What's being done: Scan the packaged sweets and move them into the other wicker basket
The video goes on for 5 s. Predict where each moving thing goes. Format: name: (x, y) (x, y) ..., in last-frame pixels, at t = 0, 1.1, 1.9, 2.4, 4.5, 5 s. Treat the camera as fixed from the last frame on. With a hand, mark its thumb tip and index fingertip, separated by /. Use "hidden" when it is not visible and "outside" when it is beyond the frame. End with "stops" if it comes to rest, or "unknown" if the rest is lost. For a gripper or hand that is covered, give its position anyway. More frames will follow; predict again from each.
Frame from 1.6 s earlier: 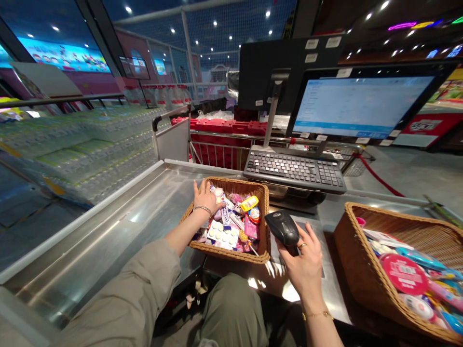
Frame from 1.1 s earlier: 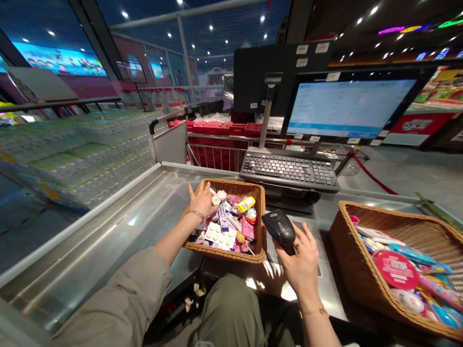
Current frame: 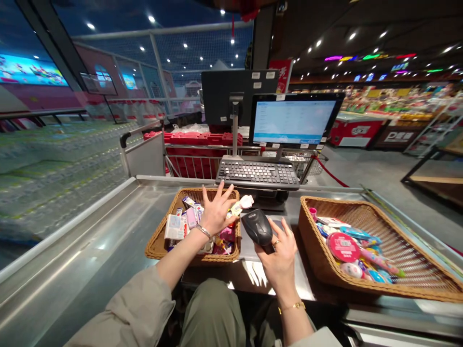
black handheld barcode scanner: (258, 228) (259, 228) (260, 229) (283, 223) hidden hidden
small white and pink sweet packet: (242, 204) (246, 204) (246, 204) hidden (341, 261) (341, 261)
right hand: (258, 241)/(261, 234) (262, 243)/(263, 236) (262, 243)/(263, 236) (280, 235)/(285, 227) unknown

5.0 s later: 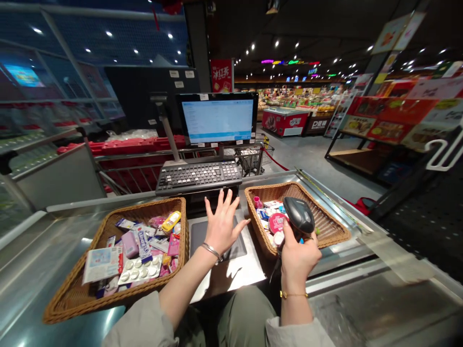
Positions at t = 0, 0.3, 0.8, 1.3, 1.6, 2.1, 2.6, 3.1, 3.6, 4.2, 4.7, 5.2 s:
black handheld barcode scanner: hidden (267, 214) (204, 219) (181, 225) (180, 226) (184, 223) (186, 222) (188, 223) (184, 226) (182, 229) (180, 230) (179, 232)
yellow sweet pack: (171, 222) (171, 222) (171, 222) (171, 222) (171, 222) (171, 222) (173, 220) (157, 234) (146, 247) (154, 222) (162, 216) (162, 215)
left hand: (247, 220)/(241, 199) (219, 226)/(211, 206) (164, 242)/(154, 222) (150, 240)/(144, 221) (155, 235)/(155, 216) (170, 232)/(175, 219) (169, 226)/(172, 223) (149, 241)/(153, 237) (136, 253)/(140, 250) (139, 231)/(148, 223) (146, 224)/(153, 214) (147, 224)/(154, 214)

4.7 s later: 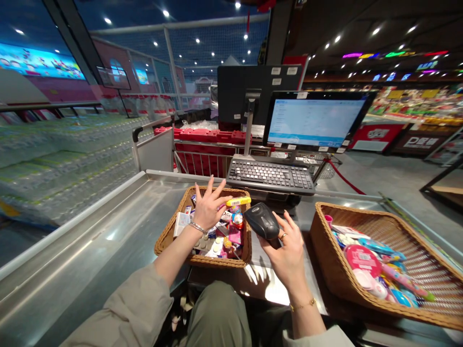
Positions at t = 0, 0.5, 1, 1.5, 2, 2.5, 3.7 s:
black handheld barcode scanner: (262, 222) (260, 223) (259, 224) (259, 224) (259, 225) (262, 224) (326, 230)
yellow sweet pack: (239, 201) (240, 201) (241, 201) (241, 201) (241, 200) (243, 201) (285, 206)
left hand: (225, 205)/(232, 198) (227, 205)/(233, 198) (227, 205)/(234, 198) (227, 204)/(234, 199) (228, 204)/(234, 198) (230, 205)/(237, 198) (278, 210)/(285, 203)
right hand: (262, 235)/(263, 229) (260, 237)/(262, 231) (259, 236)/(261, 232) (259, 237)/(261, 232) (259, 238)/(261, 232) (263, 237)/(264, 232) (320, 242)/(328, 230)

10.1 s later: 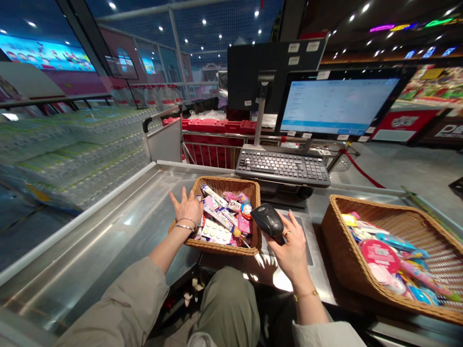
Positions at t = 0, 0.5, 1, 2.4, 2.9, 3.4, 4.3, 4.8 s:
black handheld barcode scanner: (268, 221) (267, 220) (269, 221) (275, 223) (284, 223) (289, 223) (290, 224) (294, 225)
long white and blue candy stick pack: (218, 216) (218, 216) (218, 216) (242, 199) (273, 198) (289, 199) stops
left hand: (203, 202)/(202, 204) (208, 212)/(213, 201) (207, 209)/(209, 205) (222, 191)/(226, 189) (243, 193)/(251, 178) (256, 194)/(262, 176) stops
right hand: (267, 233)/(268, 228) (266, 233)/(268, 228) (268, 233)/(269, 228) (275, 236)/(277, 229) (285, 237)/(288, 227) (290, 236)/(294, 228) (291, 237)/(294, 229) (294, 239)/(297, 229)

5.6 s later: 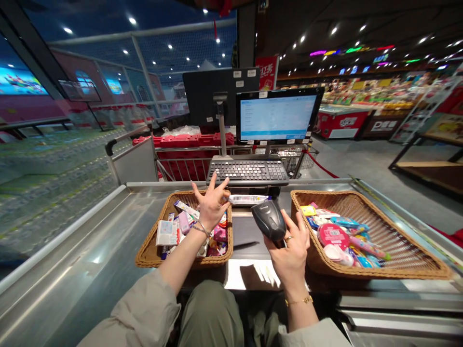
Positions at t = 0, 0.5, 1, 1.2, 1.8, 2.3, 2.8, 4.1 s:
black handheld barcode scanner: (269, 220) (293, 220) (317, 219) (325, 220) (371, 232) (333, 222) (272, 220) (224, 232)
long white and blue candy stick pack: (249, 200) (264, 199) (284, 199) (290, 198) (323, 220) stops
left hand: (228, 199)/(230, 182) (243, 199)/(246, 183) (264, 197)/(269, 183) (272, 196)/(276, 184) (328, 200)/(318, 187) (284, 207)/(281, 196) (241, 225)/(239, 212) (171, 245)/(176, 219)
right hand: (268, 233)/(272, 230) (288, 231)/(297, 218) (309, 229)/(321, 220) (316, 229)/(330, 220) (351, 231)/(364, 237) (320, 228)/(341, 224) (268, 232)/(273, 221) (224, 242)/(226, 237)

